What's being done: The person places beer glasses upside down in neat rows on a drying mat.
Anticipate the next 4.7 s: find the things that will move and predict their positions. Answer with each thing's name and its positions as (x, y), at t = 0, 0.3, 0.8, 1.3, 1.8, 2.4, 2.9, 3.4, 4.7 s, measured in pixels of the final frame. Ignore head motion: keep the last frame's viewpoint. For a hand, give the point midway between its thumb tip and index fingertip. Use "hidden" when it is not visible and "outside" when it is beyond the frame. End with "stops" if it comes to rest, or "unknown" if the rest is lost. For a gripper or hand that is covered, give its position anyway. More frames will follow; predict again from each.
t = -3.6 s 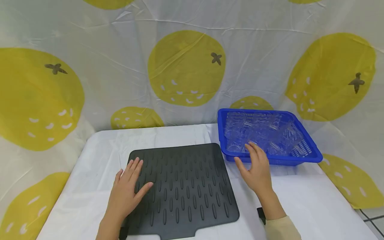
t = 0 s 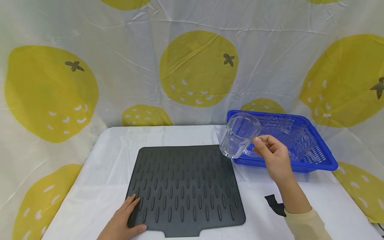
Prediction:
clear beer glass with handle: (239, 135) (230, 140) (212, 152) (200, 159) (188, 166) (186, 168) (186, 167) (187, 167) (176, 182)
right hand: (259, 143) (251, 147) (233, 158) (221, 166) (206, 171) (204, 172) (206, 171) (205, 172) (194, 197)

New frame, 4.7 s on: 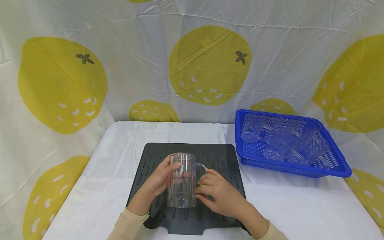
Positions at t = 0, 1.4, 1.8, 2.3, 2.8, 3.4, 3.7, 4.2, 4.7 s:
clear beer glass with handle: (182, 180) (180, 181) (173, 175) (161, 158) (156, 150) (156, 147) stops
left hand: (185, 160) (185, 169) (177, 165) (165, 152) (160, 142) stops
right hand: (200, 197) (205, 170) (194, 169) (180, 153) (175, 144) stops

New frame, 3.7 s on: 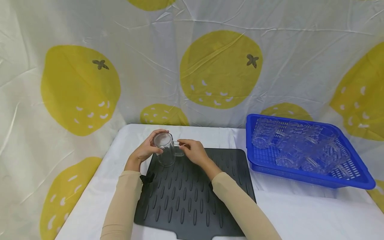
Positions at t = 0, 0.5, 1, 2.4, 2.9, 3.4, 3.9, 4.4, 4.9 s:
left hand: (168, 142) (167, 142) (167, 142) (145, 151) (156, 180) (167, 198) (166, 207) (165, 212) (165, 211)
right hand: (182, 144) (181, 144) (182, 144) (200, 145) (214, 151) (227, 155) (246, 161) (279, 153) (324, 153)

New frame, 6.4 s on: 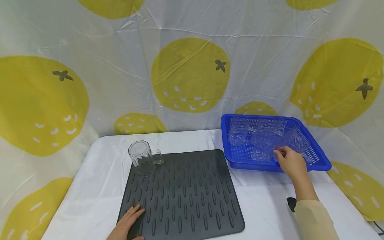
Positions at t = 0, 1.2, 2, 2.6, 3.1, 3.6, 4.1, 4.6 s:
clear beer glass with handle: (262, 148) (268, 145) (263, 139) (253, 145) (244, 150) (233, 157) (219, 162) (211, 166)
right hand: (282, 151) (288, 145) (284, 140) (273, 144) (264, 149) (254, 156) (240, 161) (230, 165)

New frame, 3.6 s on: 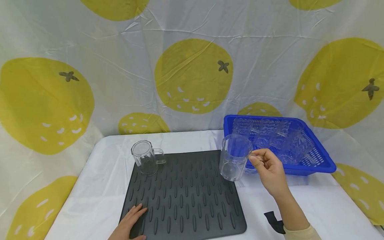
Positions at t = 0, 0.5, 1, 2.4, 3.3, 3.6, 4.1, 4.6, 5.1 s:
clear beer glass with handle: (235, 157) (221, 162) (212, 166) (194, 175) (188, 179) (190, 179) (185, 180) (184, 186) (183, 190)
left hand: (151, 222) (150, 223) (150, 223) (152, 224) (174, 195) (183, 188) (185, 185) (182, 177) (185, 175)
right hand: (256, 157) (242, 162) (231, 165) (212, 172) (208, 175) (209, 176) (205, 178) (203, 183) (201, 191)

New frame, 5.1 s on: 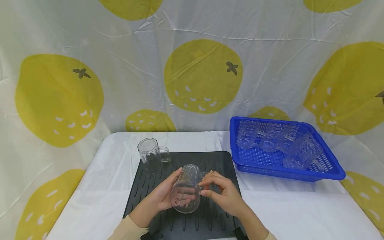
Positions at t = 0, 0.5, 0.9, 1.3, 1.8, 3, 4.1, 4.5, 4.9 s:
clear beer glass with handle: (187, 189) (186, 189) (187, 191) (189, 191) (188, 188) (190, 183) (184, 159) (182, 155) (182, 156)
left hand: (189, 174) (192, 174) (191, 175) (189, 174) (189, 176) (190, 176) (187, 151) (186, 148) (185, 148)
right hand: (204, 190) (204, 192) (210, 183) (215, 173) (216, 168) (209, 176) (200, 154) (198, 151) (197, 151)

